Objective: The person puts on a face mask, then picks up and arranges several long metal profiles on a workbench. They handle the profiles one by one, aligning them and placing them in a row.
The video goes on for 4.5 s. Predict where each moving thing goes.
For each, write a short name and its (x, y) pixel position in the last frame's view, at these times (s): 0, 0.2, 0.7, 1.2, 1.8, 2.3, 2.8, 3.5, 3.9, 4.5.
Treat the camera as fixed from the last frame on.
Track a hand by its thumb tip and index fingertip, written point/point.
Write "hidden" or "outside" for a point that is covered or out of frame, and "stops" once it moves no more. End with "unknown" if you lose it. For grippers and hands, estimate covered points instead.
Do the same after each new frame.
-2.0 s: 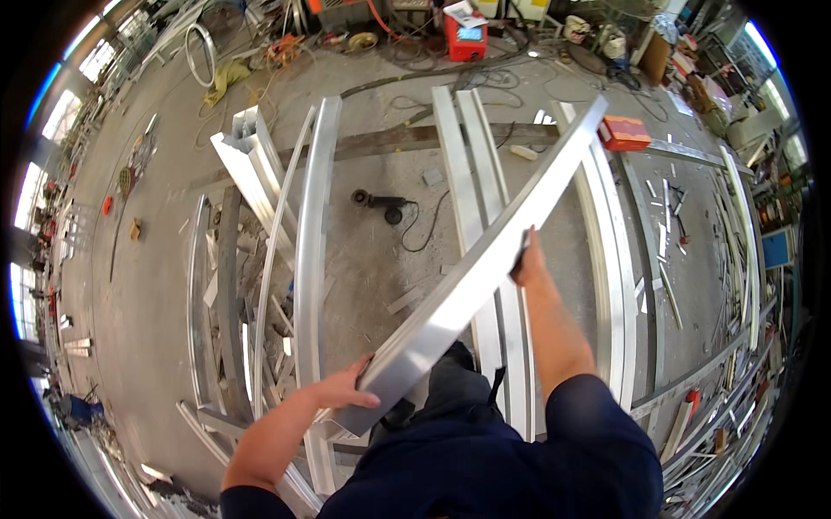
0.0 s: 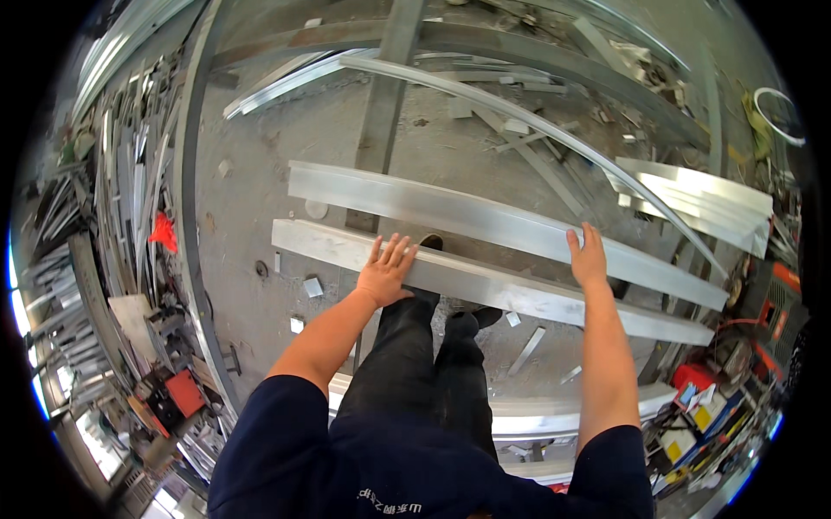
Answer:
ribbed aluminium profile: (500, 291) (475, 281) (471, 287) (467, 309) (452, 306) (449, 308) (457, 307) (449, 300) (423, 296) (354, 283)
smooth rectangular aluminium tube: (513, 228) (492, 221) (480, 249) (474, 275) (464, 271) (451, 262) (456, 256) (453, 259) (411, 265) (444, 259)
left hand: (410, 285)/(409, 244) (417, 274)/(404, 228) (420, 279)/(405, 237) (412, 301)/(383, 261) (401, 302)/(414, 285) (407, 289)/(412, 292) (416, 275)/(410, 310) (378, 278)/(388, 295) (351, 253)/(314, 274) (356, 252)/(323, 273)
right hand: (569, 231)/(582, 224) (552, 213)/(561, 219) (547, 246)/(557, 249) (529, 282)/(542, 264) (526, 289)/(526, 264) (523, 304)/(535, 262) (521, 296)/(535, 261) (522, 302)/(538, 266) (524, 305)/(540, 271) (540, 322)/(552, 272)

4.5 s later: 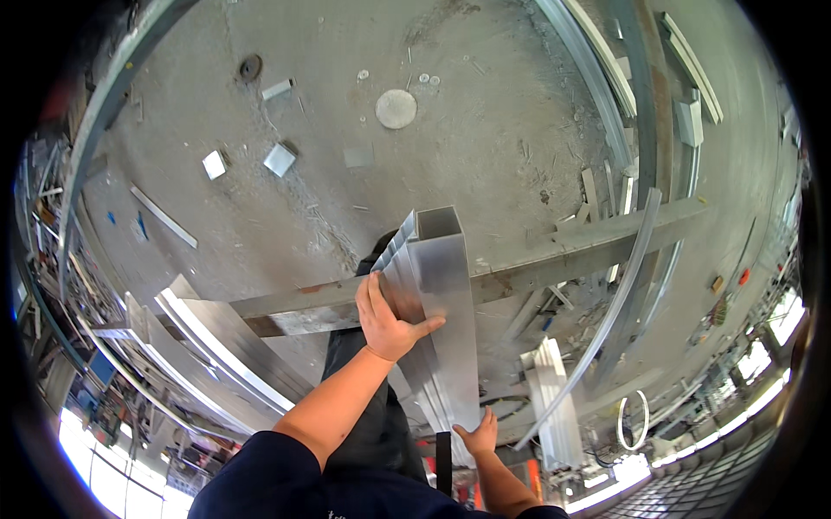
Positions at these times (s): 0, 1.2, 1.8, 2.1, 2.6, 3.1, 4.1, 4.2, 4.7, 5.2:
ribbed aluminium profile: (418, 357) (419, 369) (425, 368) (424, 373) (423, 371) (422, 372) (411, 349) (415, 349) (417, 347) (414, 354)
left hand: (443, 319)/(372, 275) (429, 295)/(367, 258) (417, 265)/(358, 242) (423, 270)/(365, 246) (431, 274)/(371, 246) (433, 277)/(375, 249) (419, 302)/(375, 265) (419, 299)/(389, 267) (417, 303)/(390, 285) (432, 283)/(386, 258)
right hand: (454, 428)/(488, 408) (440, 397)/(480, 383) (440, 385)/(477, 377) (441, 385)/(479, 378) (445, 387)/(483, 378) (445, 389)/(482, 379) (511, 237)/(523, 229) stops

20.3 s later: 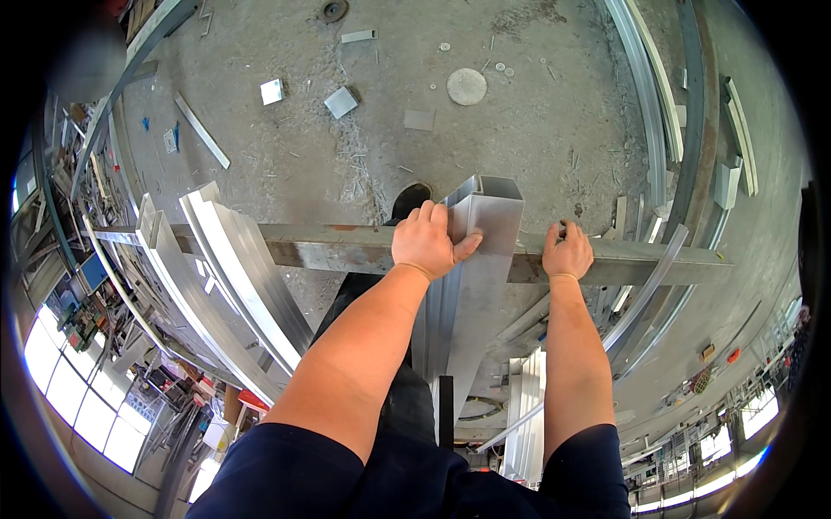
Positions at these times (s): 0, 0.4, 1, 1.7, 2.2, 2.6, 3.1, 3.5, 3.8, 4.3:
ribbed aluminium profile: (435, 322) (436, 322) (439, 323) (434, 330) (422, 327) (409, 312) (394, 301) (384, 323) (395, 343) (407, 338)
smooth rectangular aluminium tube: (474, 315) (475, 316) (477, 317) (474, 322) (465, 319) (455, 309) (441, 308) (438, 347) (436, 366) (436, 362)
left hand: (479, 237)/(442, 220) (480, 236)/(441, 222) (481, 237)/(442, 222) (475, 241)/(440, 222) (474, 241)/(434, 224) (470, 235)/(430, 215) (458, 209)/(419, 187) (426, 171)/(409, 145) (439, 143)/(395, 121) (464, 136)/(429, 119)
right hand: (554, 227)/(563, 223) (554, 227)/(563, 223) (555, 226)/(563, 224) (553, 228)/(562, 225) (549, 230)/(559, 227) (549, 225)/(561, 223) (524, 299)/(552, 287) (454, 345)/(475, 345) (451, 340)/(468, 339) (466, 341)/(487, 337)

